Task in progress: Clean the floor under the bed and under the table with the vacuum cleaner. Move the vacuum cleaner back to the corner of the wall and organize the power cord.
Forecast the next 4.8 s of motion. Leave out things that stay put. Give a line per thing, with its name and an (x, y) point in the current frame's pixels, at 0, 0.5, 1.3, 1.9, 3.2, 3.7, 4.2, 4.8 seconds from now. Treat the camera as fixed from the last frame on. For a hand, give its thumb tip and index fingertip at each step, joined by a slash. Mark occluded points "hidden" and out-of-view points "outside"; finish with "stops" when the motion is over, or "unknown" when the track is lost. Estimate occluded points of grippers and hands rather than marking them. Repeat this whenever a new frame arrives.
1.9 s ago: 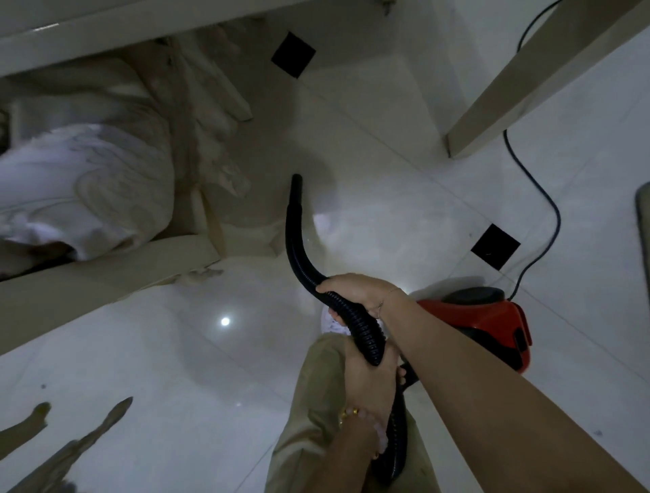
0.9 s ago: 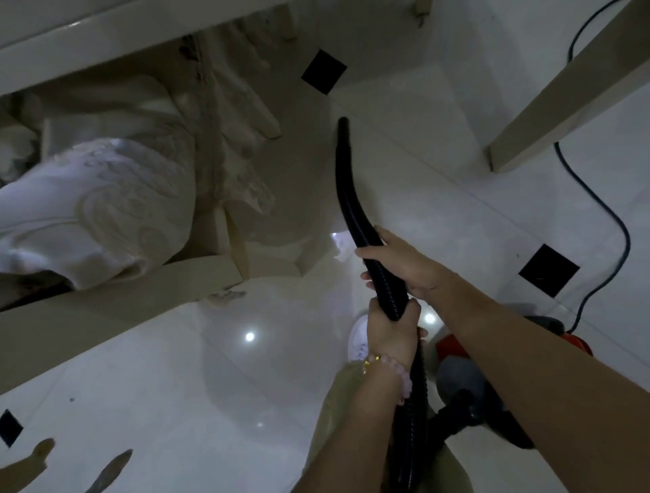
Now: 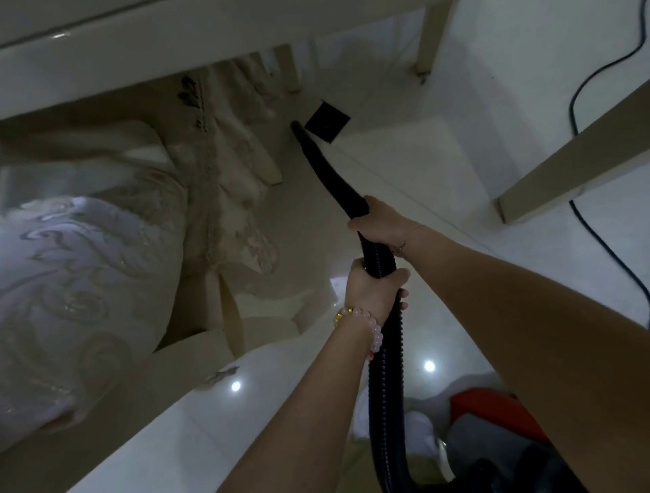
red and black canister vacuum cleaner: (498, 442) (498, 442) (498, 442) (498, 442) (552, 469) (555, 462) outside hidden
black ribbed vacuum hose: (380, 264) (447, 242) (502, 378) outside outside outside outside hidden
left hand: (408, 270)/(391, 264) (471, 245)/(440, 236) (565, 459)/(531, 428) outside outside outside outside unknown
right hand: (352, 222)/(352, 210) (425, 194)/(432, 182) (478, 313)/(472, 307) outside outside outside outside unknown

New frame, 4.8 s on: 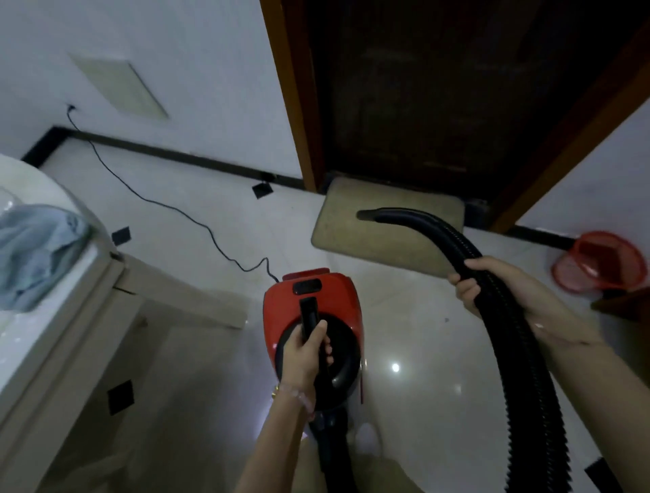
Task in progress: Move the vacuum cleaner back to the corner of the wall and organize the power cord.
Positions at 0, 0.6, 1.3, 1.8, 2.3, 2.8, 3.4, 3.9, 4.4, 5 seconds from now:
red and black canister vacuum cleaner: (313, 330) (227, 177) (153, 125) (107, 134) (24, 108) outside outside outside (14, 116) (52, 138)
black ribbed vacuum hose: (503, 320) (343, 111) outside (148, 1) outside outside outside outside (11, 75) (36, 83)
left hand: (325, 321)/(325, 333) (213, 137)/(212, 141) (127, 69)/(129, 70) (67, 83)/(70, 83) outside outside outside outside (2, 100)/(3, 102) (44, 125)/(48, 127)
right hand: (478, 261)/(450, 269) (276, 44)/(278, 79) outside outside outside outside outside outside outside (5, 77)/(2, 74)

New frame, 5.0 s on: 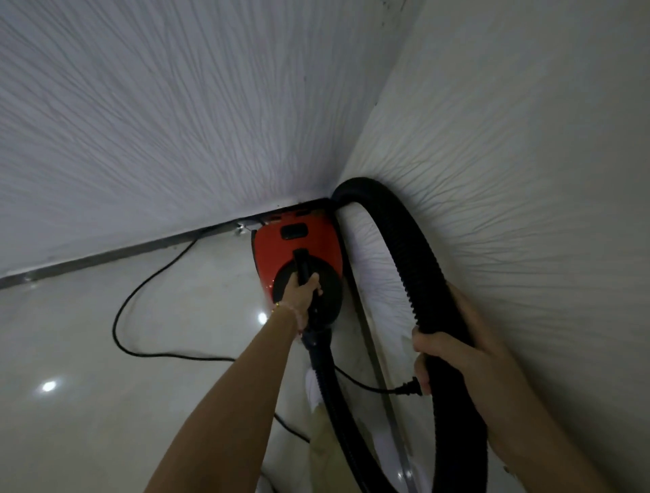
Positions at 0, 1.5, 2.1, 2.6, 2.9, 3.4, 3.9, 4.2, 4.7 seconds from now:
black ribbed vacuum hose: (439, 320) (421, 350) (454, 405) (444, 346) stops
black power cord: (152, 355) (152, 355) (152, 355) (152, 355) (152, 355) outside outside hidden hidden
left hand: (318, 277)/(316, 274) (315, 301)/(307, 293) (234, 409)/(237, 413) outside outside outside outside unknown
right hand: (405, 333)/(408, 277) (372, 282)/(373, 271) (386, 310)/(400, 265) outside (322, 484)/(331, 465) outside unknown

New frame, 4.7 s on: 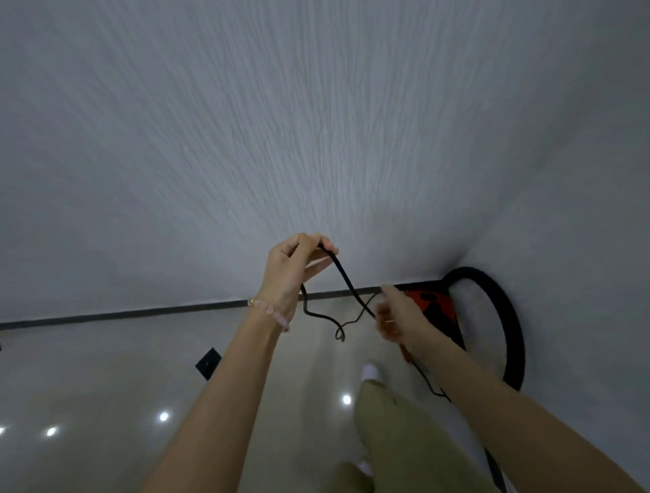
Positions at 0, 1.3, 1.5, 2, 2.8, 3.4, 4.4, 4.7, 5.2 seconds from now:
black power cord: (347, 282) (425, 308) (428, 339) (404, 333) (384, 320) (386, 326) (385, 330) (381, 326) (382, 324)
left hand: (319, 232)/(331, 247) (402, 320)/(392, 353) (410, 330)/(426, 352) (384, 322)/(383, 321) (378, 317)/(381, 320) (385, 327)/(387, 329) (385, 336)/(390, 334) (387, 329)/(390, 332) (391, 328)/(392, 328)
right hand: (376, 291)/(373, 307) (459, 280)/(460, 296) (457, 302)/(459, 316) (409, 334)/(413, 337) (381, 307)/(384, 314) (388, 330)/(396, 330) (393, 342)/(393, 343) (382, 338)/(384, 337) (393, 342)/(379, 342)

